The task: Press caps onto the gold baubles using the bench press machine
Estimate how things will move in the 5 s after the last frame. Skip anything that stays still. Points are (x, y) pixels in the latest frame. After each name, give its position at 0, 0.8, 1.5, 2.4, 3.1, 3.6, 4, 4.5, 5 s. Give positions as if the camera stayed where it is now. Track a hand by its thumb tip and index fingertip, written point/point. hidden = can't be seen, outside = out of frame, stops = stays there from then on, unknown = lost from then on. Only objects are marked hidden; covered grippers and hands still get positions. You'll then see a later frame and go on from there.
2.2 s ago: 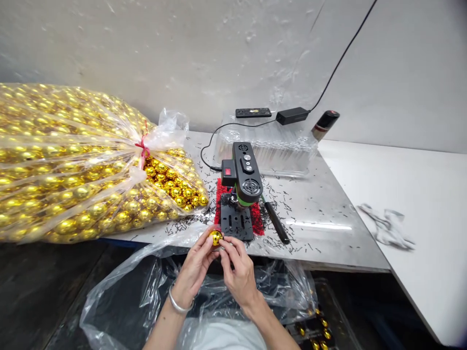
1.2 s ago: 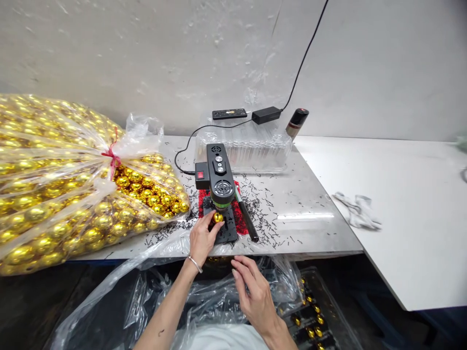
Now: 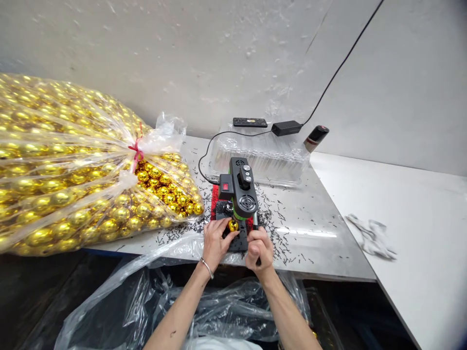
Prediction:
black press lever handle: (258, 249) (267, 248) (268, 248) (266, 248) (267, 249) (261, 251) (253, 249) (273, 243) (268, 246)
gold bauble: hidden (199, 206) (199, 220) (229, 225) (232, 225) (233, 226) (232, 227) (225, 264) hidden
left hand: (236, 229)/(232, 220) (202, 207)/(199, 201) (197, 218)/(202, 216) (232, 229)/(230, 218) (235, 228)/(233, 219) (235, 231)/(232, 221) (235, 231)/(232, 220) (230, 272)/(228, 249) (189, 200)/(190, 194)
right hand: (254, 247)/(246, 252) (265, 236)/(257, 253) (264, 237)/(257, 253) (261, 237)/(254, 251) (261, 238)/(254, 252) (258, 248)/(248, 252) (252, 247)/(245, 252) (268, 229)/(261, 248) (263, 235)/(257, 251)

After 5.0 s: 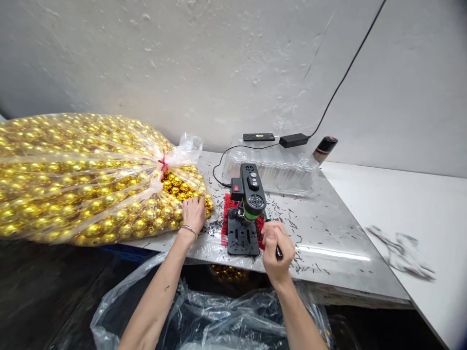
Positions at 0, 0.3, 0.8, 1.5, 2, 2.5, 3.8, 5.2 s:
black press lever handle: (274, 243) (274, 244) (275, 244) (273, 245) (274, 247) (266, 249) (273, 244) (274, 244)
gold bauble: hidden (202, 211) (235, 227) (243, 231) (244, 230) (243, 230) hidden hidden
left hand: (204, 206)/(205, 200) (202, 209)/(204, 205) (238, 226)/(236, 221) (244, 235)/(242, 226) (245, 234)/(243, 226) (244, 234)/(242, 226) (190, 218)/(197, 208) (238, 225)/(235, 219)
right hand: (269, 232)/(264, 246) (269, 233)/(263, 246) (269, 233)/(263, 244) (269, 234)/(263, 248) (268, 236)/(262, 248) (262, 246)/(256, 251) (269, 234)/(263, 247) (268, 233)/(264, 248)

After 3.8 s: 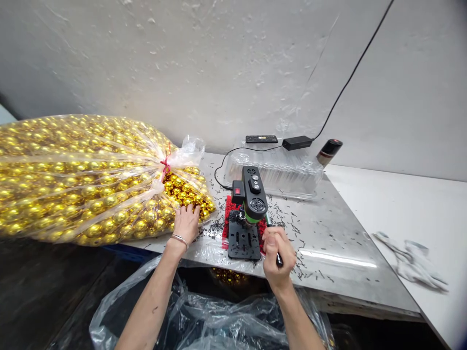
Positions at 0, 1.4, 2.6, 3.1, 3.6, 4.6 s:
gold bauble: hidden (236, 228) (245, 233) (244, 233) hidden hidden
left hand: (191, 219)/(198, 209) (240, 228)/(236, 221) (247, 237)/(245, 228) (246, 237)/(243, 228) (198, 210)/(200, 205) (232, 227)/(232, 219)
right hand: (271, 239)/(265, 253) (270, 238)/(265, 253) (268, 251)/(259, 257) (274, 234)/(268, 249) (270, 236)/(266, 252) (270, 239)/(263, 252)

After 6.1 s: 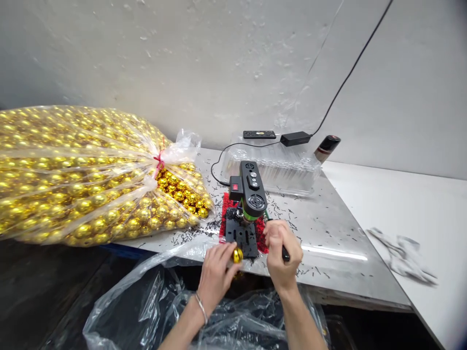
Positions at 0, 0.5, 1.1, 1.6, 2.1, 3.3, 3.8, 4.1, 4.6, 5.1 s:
black press lever handle: (279, 244) (273, 248) (273, 250) (276, 248) (279, 246) (279, 244) (274, 249) stops
gold bauble: hidden hidden (223, 230) (230, 228) (240, 231) (240, 251) hidden hidden hidden hidden
gold bauble: hidden hidden hidden hidden hidden hidden hidden (206, 205) (232, 229) (244, 231)
left hand: (241, 262)/(238, 244) (205, 214)/(205, 211) (221, 229)/(222, 223) (232, 225)/(230, 220) (241, 234)/(240, 225) (243, 258)/(240, 243) (210, 206)/(212, 204) (213, 206)/(209, 201) (235, 230)/(231, 222) (243, 234)/(242, 226)

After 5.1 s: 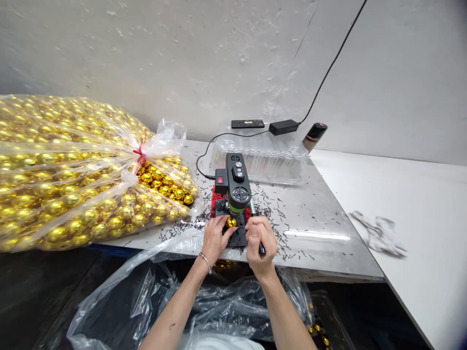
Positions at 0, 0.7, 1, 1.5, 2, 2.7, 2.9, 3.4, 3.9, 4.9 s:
gold bauble: (231, 223) (230, 220) (229, 224) (217, 303) hidden hidden hidden hidden hidden hidden
gold bauble: hidden hidden hidden hidden (188, 203) (227, 222) (227, 224) (231, 221) (231, 221) (212, 290)
left hand: (232, 225)/(231, 217) (231, 226)/(230, 218) (232, 225)/(231, 217) (191, 208)/(194, 201) (198, 203)/(194, 196) (230, 225)/(229, 216) (230, 226)/(229, 218) (232, 226)/(231, 217) (233, 227)/(232, 217) (187, 203)/(189, 197)
right hand: (253, 228)/(246, 241) (249, 240)/(241, 245) (257, 225)/(250, 240) (255, 224)/(249, 240) (254, 226)/(247, 241) (254, 227)/(248, 243) (254, 228)/(248, 243) (252, 232)/(246, 243) (251, 240)/(244, 244) (254, 226)/(249, 240)

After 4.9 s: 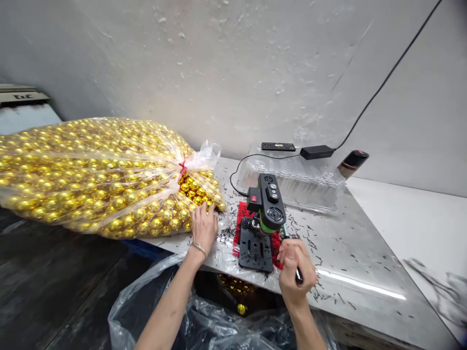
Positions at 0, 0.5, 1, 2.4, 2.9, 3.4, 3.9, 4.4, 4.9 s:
black press lever handle: (293, 264) (294, 266) (292, 266) (290, 269) (281, 268) (302, 257) (295, 262) stops
gold bauble: hidden (220, 217) (243, 239) (257, 244) (256, 241) (252, 254) hidden hidden hidden
gold bauble: hidden hidden hidden hidden hidden hidden hidden (224, 229) (244, 238)
left hand: (217, 215)/(219, 209) (218, 215)/(223, 214) (245, 234)/(239, 231) (259, 247)/(257, 237) (259, 247)/(257, 237) (255, 263)/(254, 249) (223, 212)/(222, 215) (222, 226)/(225, 226) (249, 238)/(245, 226)
right hand: (288, 251)/(282, 265) (287, 251)/(280, 266) (286, 252)/(280, 267) (284, 258)/(276, 268) (279, 264)/(270, 268) (293, 240)/(286, 254) (288, 247)/(280, 257) (287, 249)/(281, 262) (286, 251)/(280, 262)

